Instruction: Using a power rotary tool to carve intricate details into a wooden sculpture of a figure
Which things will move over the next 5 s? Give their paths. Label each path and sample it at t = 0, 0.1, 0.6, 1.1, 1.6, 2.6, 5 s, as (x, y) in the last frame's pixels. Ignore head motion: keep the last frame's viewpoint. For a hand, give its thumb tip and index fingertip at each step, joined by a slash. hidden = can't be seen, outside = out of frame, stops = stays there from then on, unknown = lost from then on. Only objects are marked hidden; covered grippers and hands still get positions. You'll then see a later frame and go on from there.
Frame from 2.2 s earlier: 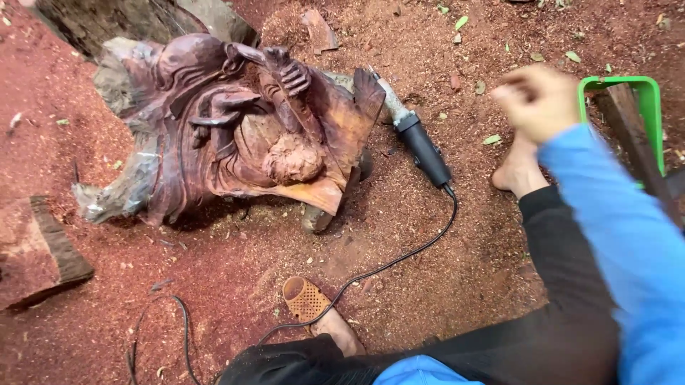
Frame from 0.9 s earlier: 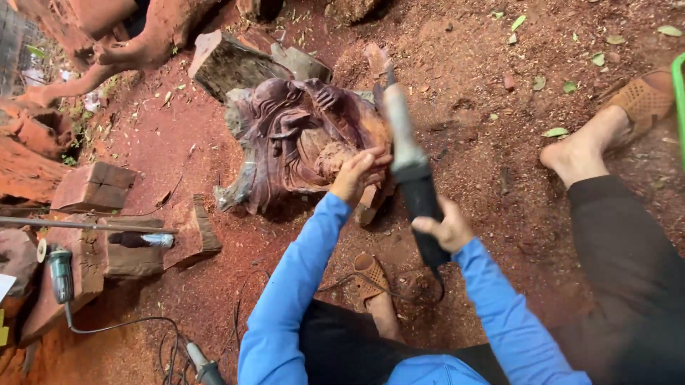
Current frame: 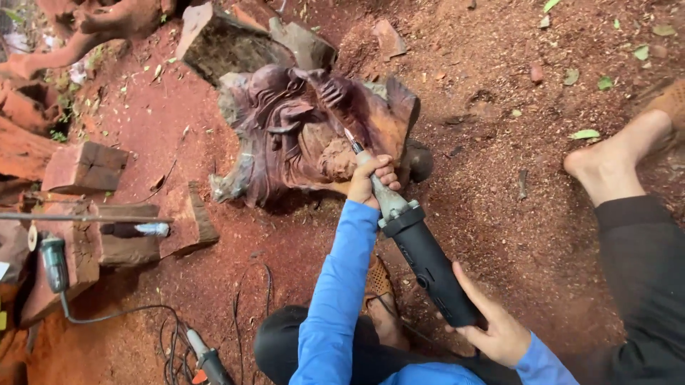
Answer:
black and silver corded rotary tool: (408, 229) (416, 226) (439, 205) (425, 178) (422, 174) (426, 184) (436, 261)
left hand: (383, 161)/(385, 159) (389, 158)/(391, 157) (400, 136)/(404, 140) (391, 136)/(395, 137) stops
right hand: (468, 332)/(456, 267) (480, 328)/(467, 267) (494, 292)/(495, 229) (485, 260)/(474, 204) (479, 259)/(468, 204) (480, 265)/(472, 214) (471, 350)/(447, 318)

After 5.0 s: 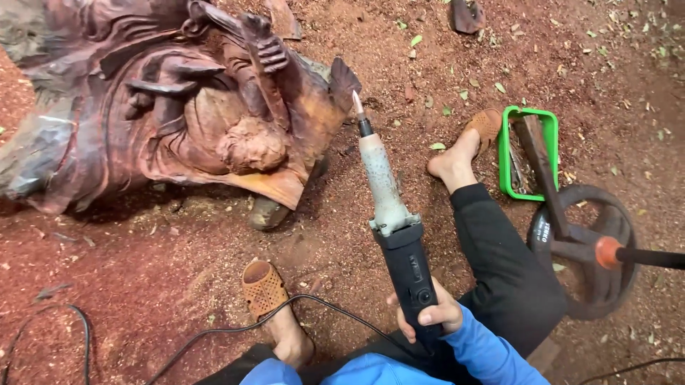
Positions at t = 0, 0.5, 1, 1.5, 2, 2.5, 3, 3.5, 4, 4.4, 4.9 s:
black and silver corded rotary tool: (400, 241) (397, 238) (360, 206) (355, 181) (358, 169) (369, 179) (393, 166) (402, 166) (411, 160) (413, 176) (413, 189)
right hand: (425, 320)/(392, 297) (421, 316)/(391, 291) (381, 280)/(368, 238) (395, 264)/(392, 194) (408, 249)/(392, 181) (417, 258)/(403, 191) (459, 232)/(446, 177) (473, 227)/(455, 175) (478, 228)/(464, 174) (485, 232)/(466, 182) (483, 245)/(465, 196)

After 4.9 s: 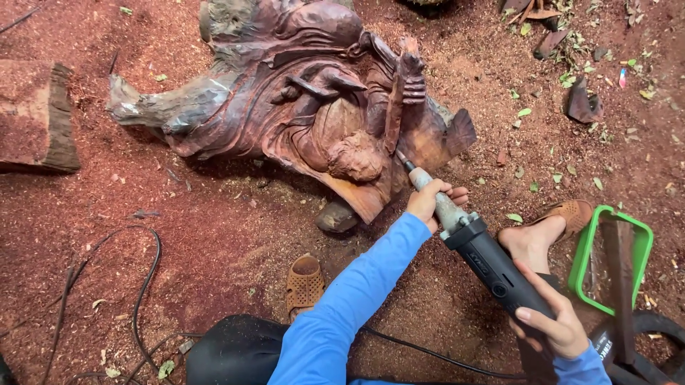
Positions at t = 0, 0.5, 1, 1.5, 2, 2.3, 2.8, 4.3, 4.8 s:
black and silver corded rotary tool: (468, 237) (457, 251) (435, 241) (432, 250) (432, 252) (433, 255) (448, 243) (481, 201) (490, 182)
left hand: (444, 188)/(447, 186) (446, 192)/(447, 187) (431, 178)/(433, 182) (428, 192)/(435, 187) (428, 196)/(435, 190) (429, 198)/(435, 192) (441, 188)/(439, 191) (444, 152)/(448, 147) (458, 123)/(467, 118)
right hand: (522, 315)/(517, 263) (490, 333)/(498, 281) (457, 323)/(471, 275) (449, 330)/(465, 282) (450, 331)/(464, 284) (454, 333)/(467, 285) (480, 324)/(486, 274) (547, 281)/(540, 228) (543, 271)/(545, 216)

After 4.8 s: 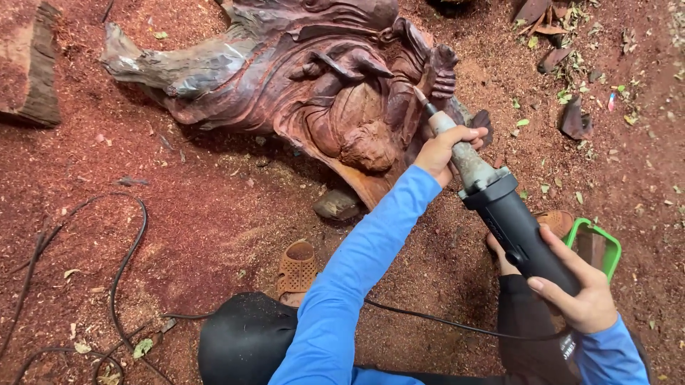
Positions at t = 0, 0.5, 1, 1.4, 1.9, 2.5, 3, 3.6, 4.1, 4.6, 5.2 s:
black and silver corded rotary tool: (495, 198) (507, 197) (497, 217) (494, 221) (472, 220) (459, 225) (450, 217) (477, 224) (495, 206) (480, 225) (442, 246)
left hand: (471, 135)/(479, 131) (476, 137)/(484, 133) (458, 170)/(468, 159) (456, 171)/(465, 165) (449, 160)/(458, 151) (439, 171)/(453, 156) (420, 159)/(415, 166) (445, 175)/(452, 171) (470, 149)/(482, 146) (447, 177)/(454, 174) (431, 189)/(435, 187)
right hand: (537, 290)/(544, 236) (565, 288)/(566, 232) (568, 298)/(555, 243) (558, 306)/(548, 249) (500, 323)/(512, 265) (485, 324)/(494, 268) (489, 310)/(496, 258) (529, 303)/(523, 255) (538, 289)/(537, 239) (534, 303)/(528, 254) (472, 322)/(475, 276)

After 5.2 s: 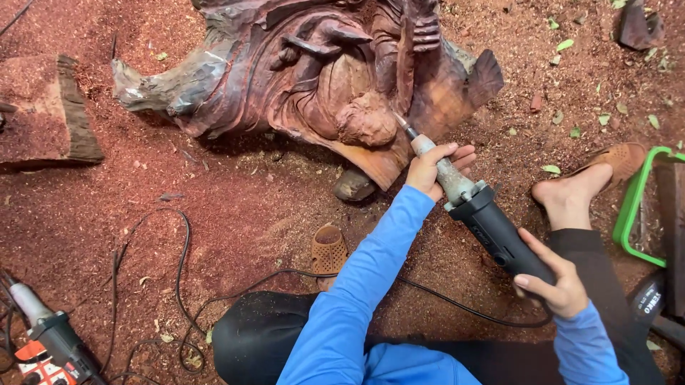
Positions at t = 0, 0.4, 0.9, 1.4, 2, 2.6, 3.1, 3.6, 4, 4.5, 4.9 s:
black and silver corded rotary tool: (475, 207) (456, 208) (460, 214) (465, 214) (453, 217) (453, 220) (449, 221) (445, 222) (460, 223) (473, 216) (468, 218)
left hand: (450, 148)/(456, 144) (438, 145)/(435, 151) (442, 153)/(437, 142) (445, 154)/(433, 141) (440, 157)/(429, 159) (444, 157)/(435, 152) (439, 160)/(429, 161) (435, 164)/(430, 166) (443, 164)/(434, 158) (437, 162)/(435, 150) (431, 164)/(431, 153)
right hand: (522, 284)/(521, 234) (496, 285)/(499, 235) (501, 287)/(501, 239) (507, 280)/(504, 233) (487, 279)/(490, 237) (489, 274)/(487, 234) (483, 274)/(480, 235) (476, 276)/(476, 238) (502, 278)/(499, 237) (536, 276)/(525, 231) (529, 279)/(517, 233)

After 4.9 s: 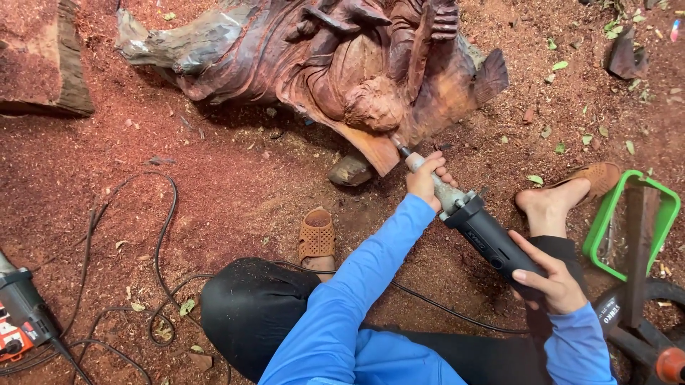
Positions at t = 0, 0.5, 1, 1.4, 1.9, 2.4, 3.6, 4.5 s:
black and silver corded rotary tool: (468, 215) (482, 202) (484, 215) (482, 198) (485, 200) (484, 201) (453, 236) (426, 146)
left hand: (439, 160)/(439, 150) (447, 149)/(447, 140) (451, 151)/(455, 149) (443, 147)/(446, 137) (443, 154)/(446, 138) (450, 149)/(451, 140) (458, 165)/(468, 158) (428, 75)/(430, 80)
right hand: (519, 277)/(512, 234) (544, 266)/(535, 218) (542, 286)/(536, 243) (548, 255)/(537, 217) (552, 253)/(539, 217) (540, 253)/(529, 215) (472, 322)/(482, 257) (437, 237)/(461, 173)

